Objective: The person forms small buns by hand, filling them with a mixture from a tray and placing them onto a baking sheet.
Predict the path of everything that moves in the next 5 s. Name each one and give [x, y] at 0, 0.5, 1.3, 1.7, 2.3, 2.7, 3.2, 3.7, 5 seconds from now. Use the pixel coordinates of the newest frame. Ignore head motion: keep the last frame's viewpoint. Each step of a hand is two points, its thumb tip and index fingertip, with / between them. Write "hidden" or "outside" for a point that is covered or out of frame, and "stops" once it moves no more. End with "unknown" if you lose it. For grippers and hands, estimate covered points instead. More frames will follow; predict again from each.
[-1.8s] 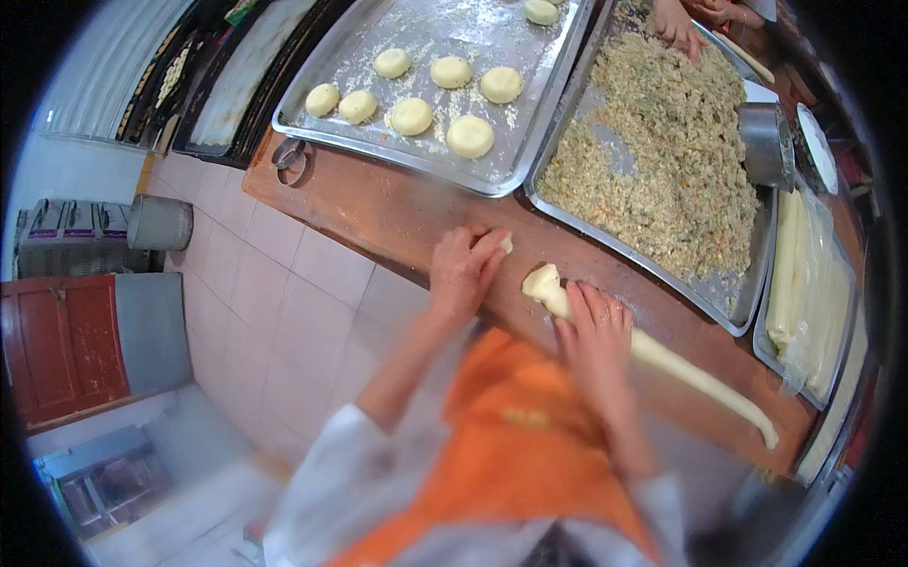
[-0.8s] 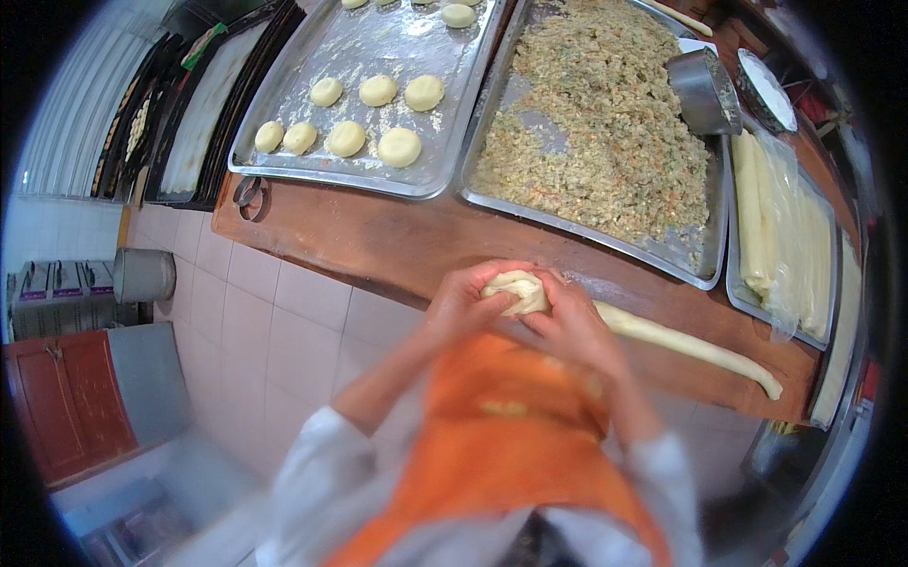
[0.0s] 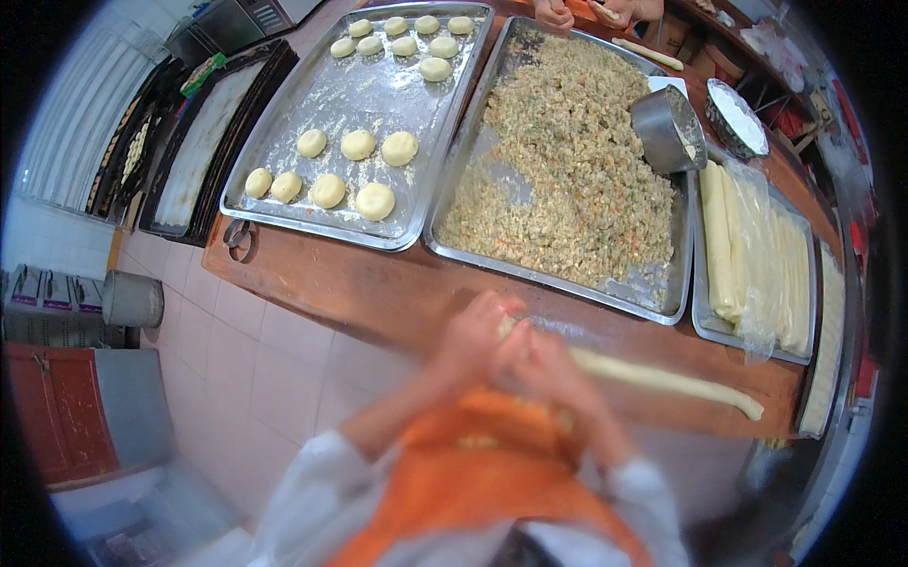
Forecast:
filled dough bun: [505, 326] hidden hidden hidden [459, 323] [445, 312] [481, 279] [487, 275] [559, 224]
left hand: [519, 325]/[519, 310] [464, 315]/[464, 275] [488, 334]/[486, 282] [488, 340]/[488, 290] [451, 321]/[468, 292] [440, 318]/[448, 303] [467, 259]/[505, 247] [469, 249]/[507, 244] [537, 184]/[570, 184]
right hand: [504, 360]/[504, 338] [556, 308]/[565, 264] [554, 193]/[550, 174] [548, 172]/[550, 165] [548, 214]/[549, 188] [559, 216]/[563, 184] [522, 191]/[539, 191] [575, 157]/[572, 189] [573, 244]/[576, 211]

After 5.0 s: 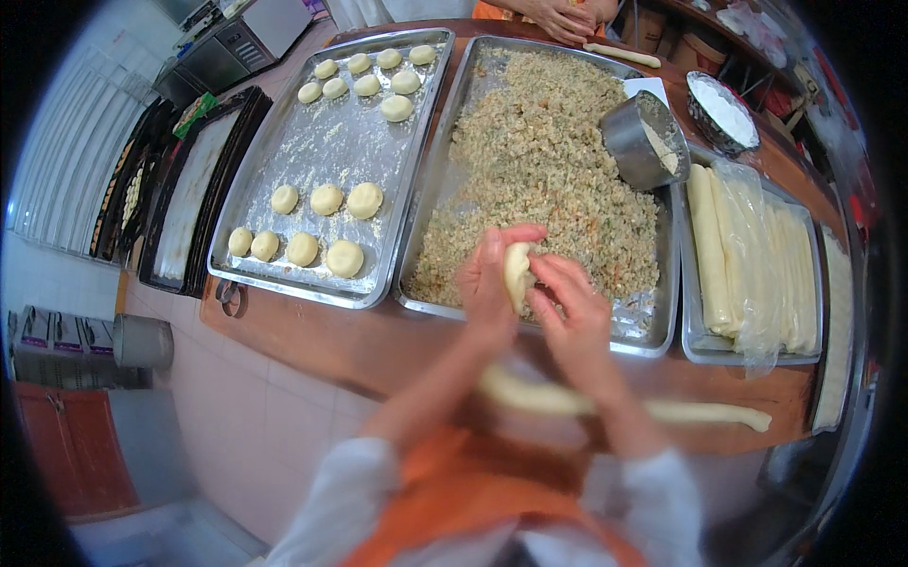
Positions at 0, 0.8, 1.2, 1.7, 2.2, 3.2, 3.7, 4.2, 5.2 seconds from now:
filled dough bun: [518, 275] [527, 259] [536, 282] [536, 279] [540, 310] [532, 356] [525, 362] [512, 356] [503, 390]
left hand: [491, 237]/[530, 228] [492, 231]/[511, 210] [514, 246]/[543, 246] [514, 249]/[543, 245] [511, 254]/[559, 269] [503, 337]/[530, 319] [517, 368]/[527, 344] [489, 357]/[523, 331] [492, 383]/[513, 367]
right hand: [535, 294]/[535, 259] [547, 275]/[536, 255] [528, 274]/[529, 248] [531, 311]/[539, 233] [530, 356]/[539, 262] [501, 361]/[505, 328] [500, 377]/[516, 340] [495, 353]/[511, 344] [477, 384]/[472, 342]

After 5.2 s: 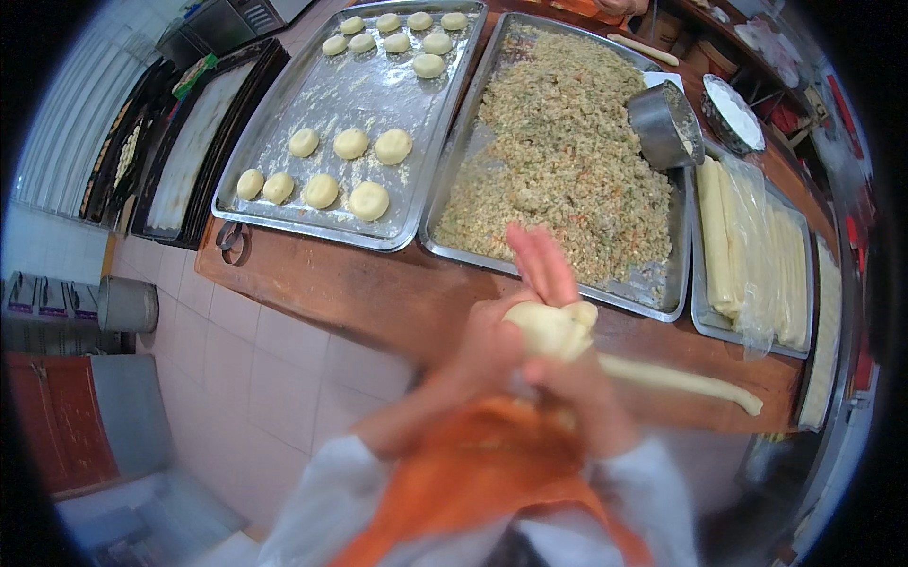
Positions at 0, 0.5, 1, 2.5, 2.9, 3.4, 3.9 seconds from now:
filled dough bun: [546, 330] [545, 326] [532, 330] [500, 304] [488, 320] [488, 312] [485, 306]
left hand: [530, 327]/[547, 313] [534, 343]/[532, 297] [536, 334]/[531, 300] [477, 293]/[501, 275] [474, 287]/[496, 287] [466, 290]/[488, 276] [500, 321]/[493, 276]
right hand: [531, 316]/[525, 275] [551, 302]/[515, 290] [544, 291]/[502, 310] [530, 295]/[527, 258] [531, 329]/[519, 305] [526, 324]/[521, 297] [519, 332]/[516, 327]

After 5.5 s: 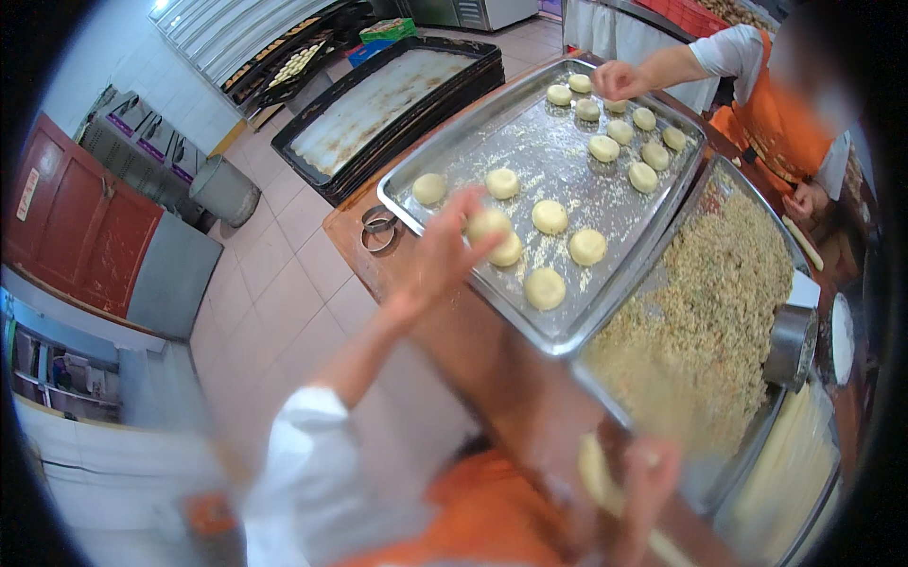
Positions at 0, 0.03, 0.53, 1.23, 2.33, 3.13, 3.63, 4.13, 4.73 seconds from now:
filled dough bun: [488, 228] [478, 196] [458, 156] [467, 158] stops
filled dough bun: hidden hidden hidden hidden [590, 478] hidden hidden [548, 443] [589, 426]
left hand: [499, 239]/[482, 199] [492, 204]/[472, 172] [446, 142]/[439, 137] [582, 451]/[591, 443] [595, 482]/[607, 472] [562, 455]/[586, 413] [564, 455]/[587, 414] [558, 443]/[581, 417] [593, 421]/[614, 420]
right hand: [633, 454]/[647, 448] [632, 453]/[647, 446] [640, 462]/[656, 452] [619, 486]/[638, 464] [574, 493]/[581, 481] [670, 374]/[678, 360] [656, 377]/[665, 376] [694, 349]/[686, 371] [719, 374]/[701, 384]

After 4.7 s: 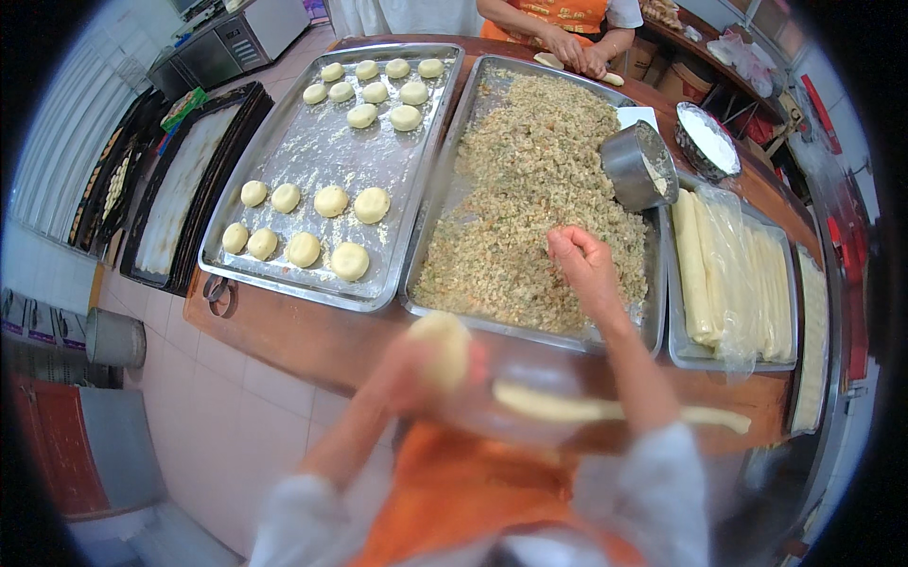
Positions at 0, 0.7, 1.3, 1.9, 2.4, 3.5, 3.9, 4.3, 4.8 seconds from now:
filled dough bun: [440, 352] [513, 267] [534, 276] [527, 287] [545, 292] [543, 338] [540, 345] [525, 353] [520, 352]
left hand: [435, 345]/[467, 334] [503, 245]/[516, 229] [519, 237]/[530, 219] [508, 249]/[533, 247] [519, 257]/[546, 261] [545, 348]/[556, 319] [515, 324]/[533, 309] [487, 336]/[521, 329] [506, 355]/[524, 339]
right hand: [557, 234]/[550, 254] [536, 288]/[535, 251] [540, 300]/[547, 268] [531, 310]/[528, 286] [539, 284]/[537, 260] [529, 364]/[520, 291] [514, 346]/[523, 322] [511, 344]/[509, 336] [515, 350]/[526, 334]

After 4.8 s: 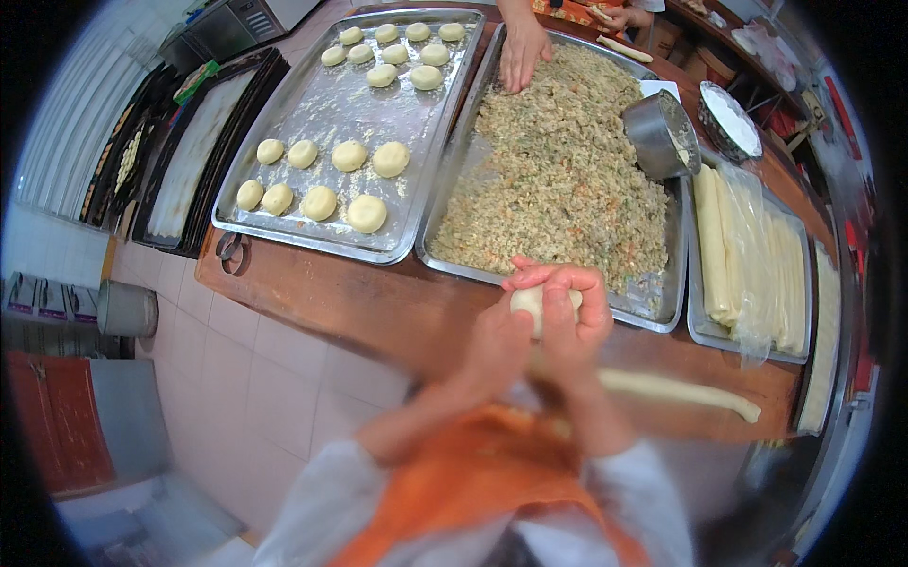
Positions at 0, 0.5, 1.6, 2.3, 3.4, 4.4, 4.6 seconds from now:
filled dough bun: [541, 306] [542, 312] [540, 333] [538, 327] [513, 337] [493, 318] [498, 330]
left hand: [526, 309]/[544, 296] [531, 310]/[544, 286] [534, 339]/[530, 302] [532, 349]/[527, 302] [525, 359]/[513, 306] [475, 323]/[477, 279] [485, 321]/[501, 305]
right hand: [537, 300]/[548, 285] [543, 299]/[557, 281] [557, 315]/[514, 297] [568, 279]/[515, 291] [518, 297]/[483, 306] [524, 328]/[516, 294] [534, 338]/[523, 321]

